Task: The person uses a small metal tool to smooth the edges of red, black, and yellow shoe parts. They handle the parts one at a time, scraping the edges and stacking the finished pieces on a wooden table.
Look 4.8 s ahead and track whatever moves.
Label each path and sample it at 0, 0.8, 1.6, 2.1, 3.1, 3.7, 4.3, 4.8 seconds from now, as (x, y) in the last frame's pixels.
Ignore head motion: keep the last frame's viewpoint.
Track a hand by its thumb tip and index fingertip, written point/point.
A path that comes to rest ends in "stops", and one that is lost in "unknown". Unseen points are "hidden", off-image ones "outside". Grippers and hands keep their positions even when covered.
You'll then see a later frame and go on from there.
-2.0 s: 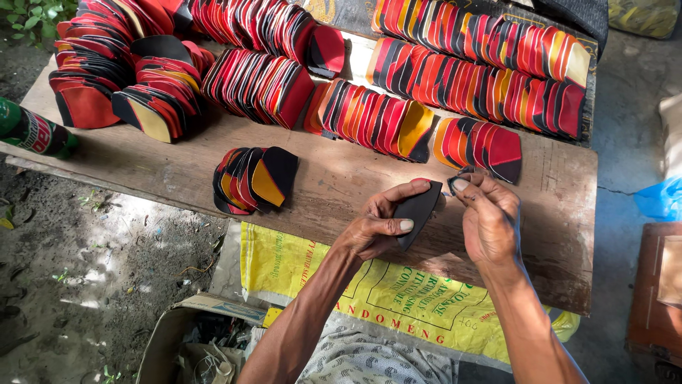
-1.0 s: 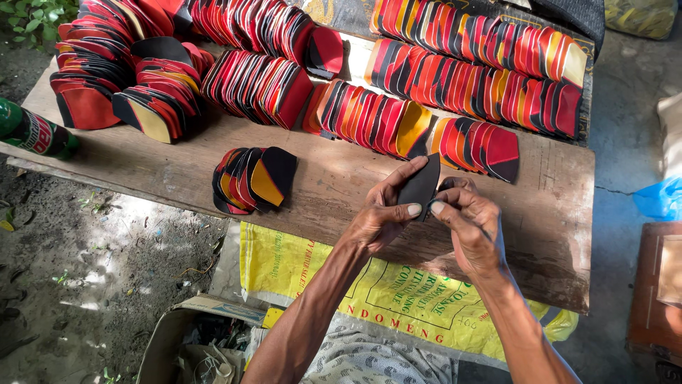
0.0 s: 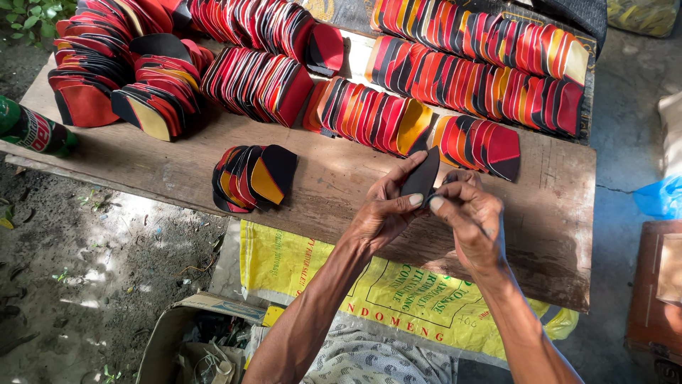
small metal tool: (432, 197) (433, 199) (455, 185) (453, 212) (441, 196) (424, 193) (430, 192) (422, 195)
black shoe part: (422, 178) (423, 181) (427, 207) (522, 144) (511, 157) stops
black and yellow shoe part: (273, 174) (273, 174) (273, 174) (273, 174) hidden (286, 174) (389, 189) (405, 180)
left hand: (419, 201)/(424, 157) (421, 204)/(427, 158) (406, 235)/(438, 185) (504, 141)/(520, 113) (282, 170)/(292, 144) (292, 167)/(284, 148) (388, 199)/(391, 160) (406, 202)/(408, 155)
right hand: (438, 206)/(436, 202) (439, 206)/(438, 201) (466, 187)/(465, 179) (454, 218)/(455, 215) (446, 203)/(450, 195) (429, 199)/(427, 194) (431, 196)/(435, 188) (432, 204)/(429, 200)

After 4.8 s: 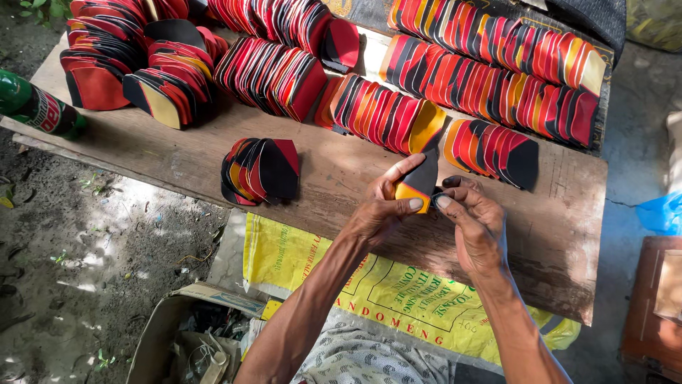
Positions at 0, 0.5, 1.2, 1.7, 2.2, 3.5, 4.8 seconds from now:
small metal tool: (436, 197) (432, 206) (444, 194) (446, 199) (456, 189) (454, 194) (432, 217)
black and yellow shoe part: (419, 181) (418, 182) (425, 190) (427, 196) (426, 208) (422, 212) (423, 186)
left hand: (420, 203)/(423, 157) (420, 203)/(422, 156) (423, 214)/(432, 165) (420, 222)/(437, 173) (412, 230)/(438, 186) (408, 235)/(435, 190) (423, 209)/(432, 162)
right hand: (445, 206)/(442, 202) (436, 216)/(435, 210) (451, 204)/(450, 197) (453, 207)/(450, 203) (461, 195)/(460, 191) (460, 199)/(457, 194) (438, 221)/(438, 214)

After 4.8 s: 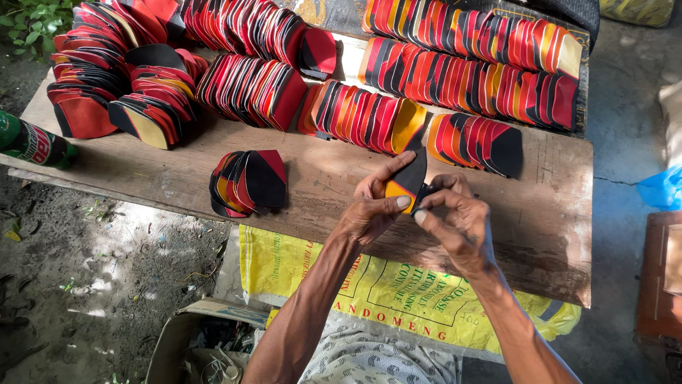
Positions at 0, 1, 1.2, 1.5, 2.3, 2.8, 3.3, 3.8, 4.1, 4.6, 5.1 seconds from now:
small metal tool: (418, 211) (458, 207) (464, 206) (463, 206) (419, 190) (424, 186) (416, 193) (417, 199) (425, 191) (424, 195) (429, 196)
black and yellow shoe part: (407, 181) (527, 148) (523, 153) stops
black shoe part with red corner: (266, 178) (266, 178) (266, 178) (266, 178) (267, 165) (267, 155) (392, 198) (406, 199) (407, 211) (407, 214) (407, 219)
left hand: (407, 204)/(414, 158) (522, 143)/(532, 119) (519, 142)/(524, 119) (523, 140)/(540, 105) (274, 176)/(279, 156) (263, 152)/(243, 121) (386, 198)/(388, 171) (400, 208)/(408, 170) (399, 221)/(413, 183) (399, 224)/(412, 186) (399, 230)/(415, 194)
right hand: (423, 214)/(423, 208) (459, 210)/(464, 209) (462, 209)/(468, 207) (465, 211)/(471, 208) (424, 197)/(422, 188) (426, 194)/(428, 186) (424, 201)/(424, 193) (423, 207)/(423, 202) (431, 198)/(430, 192) (428, 204)/(429, 198) (434, 204)/(433, 197)

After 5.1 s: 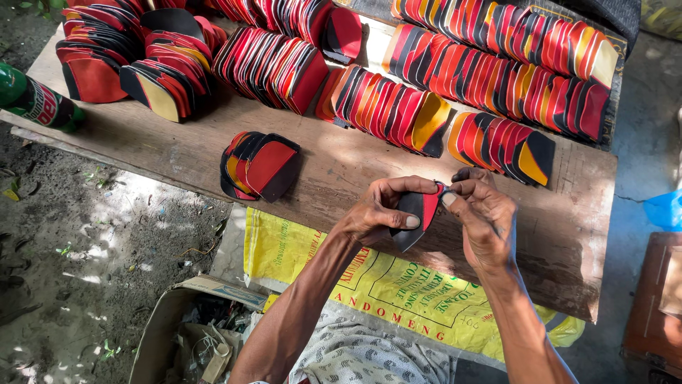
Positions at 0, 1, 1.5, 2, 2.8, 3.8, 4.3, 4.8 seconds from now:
small metal tool: (444, 193) (446, 187) (437, 188) (446, 193) (455, 183) (440, 198) stops
black shoe part with red corner: (416, 215) (399, 198) (381, 187) (415, 195) (420, 202) (428, 182) (429, 179) (429, 176)
left hand: (411, 224)/(430, 190) (403, 204)/(403, 185) (382, 194)/(377, 177) (407, 207)/(419, 173) (411, 221)/(429, 186) (426, 207)/(432, 158) (428, 203)/(434, 156) (427, 201)/(431, 154)
right hand: (448, 202)/(449, 195) (452, 192)/(454, 184) (443, 194)/(439, 189) (454, 199)/(454, 189) (463, 190)/(463, 184) (447, 203)/(444, 199) (442, 204)/(441, 200) (438, 205)/(440, 201)

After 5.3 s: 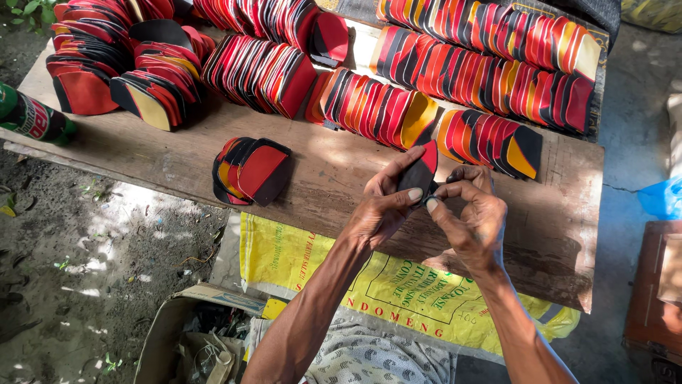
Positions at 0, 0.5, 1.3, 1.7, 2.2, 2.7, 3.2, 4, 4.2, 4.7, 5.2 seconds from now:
small metal tool: (428, 199) (440, 185) (437, 203) (450, 182) (462, 202) (467, 205) (471, 209) (416, 188) (422, 186) (427, 187) (435, 184)
black shoe part with red corner: (420, 173) (424, 182) (419, 177) (426, 192) (468, 144) (545, 159) (536, 157) stops
red and dark brown shoe part: (264, 174) (264, 174) (264, 174) (264, 174) (264, 174) (264, 174) (264, 174) (276, 172) (290, 177) (405, 195) (410, 203)
left hand: (419, 196)/(421, 151) (418, 207)/(429, 160) (415, 202)/(424, 156) (412, 214)/(432, 170) (453, 148)/(474, 122) (548, 146)/(550, 137) (467, 134)/(470, 107) (262, 182)/(273, 175) (287, 193)/(291, 164) (396, 208)/(403, 172) (400, 221)/(413, 182)
right hand: (431, 205)/(435, 199) (446, 191)/(445, 186) (437, 214)/(440, 207) (456, 189)/(458, 182) (461, 209)/(466, 208) (470, 209)/(476, 209) (473, 215)/(475, 209) (420, 195)/(419, 191) (425, 192)/(425, 183) (433, 195)/(435, 183) (440, 191)/(441, 183)

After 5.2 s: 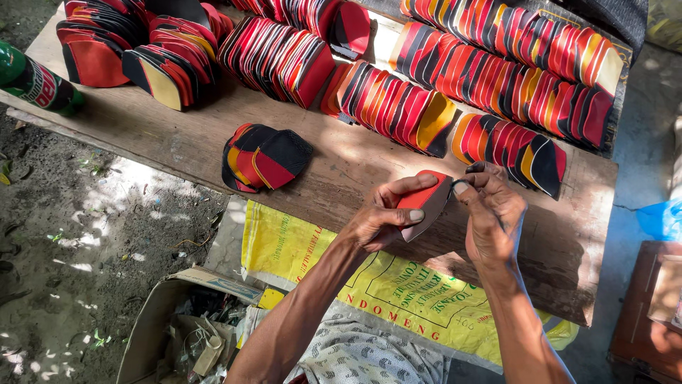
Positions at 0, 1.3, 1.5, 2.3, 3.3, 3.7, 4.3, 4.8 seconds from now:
small metal tool: (455, 185) (453, 195) (460, 189) (452, 191) (447, 202) (449, 199) (447, 206) (456, 191)
red and dark brown shoe part: (424, 203) (430, 194) (432, 195) (434, 182) (434, 175) (433, 174) (432, 175) (437, 180)
left hand: (417, 218)/(431, 181) (426, 211)/(437, 169) (427, 212)/(440, 170) (431, 204)/(440, 158) (436, 198)/(437, 152) (437, 197)/(434, 151) (434, 196)/(434, 151) (438, 204)/(443, 156)
right hand: (459, 192)/(461, 185) (459, 205)/(456, 200) (466, 195)/(465, 188) (459, 199)/(456, 194) (447, 207)/(450, 203) (450, 207)/(454, 202) (451, 212)/(453, 205) (461, 195)/(459, 188)

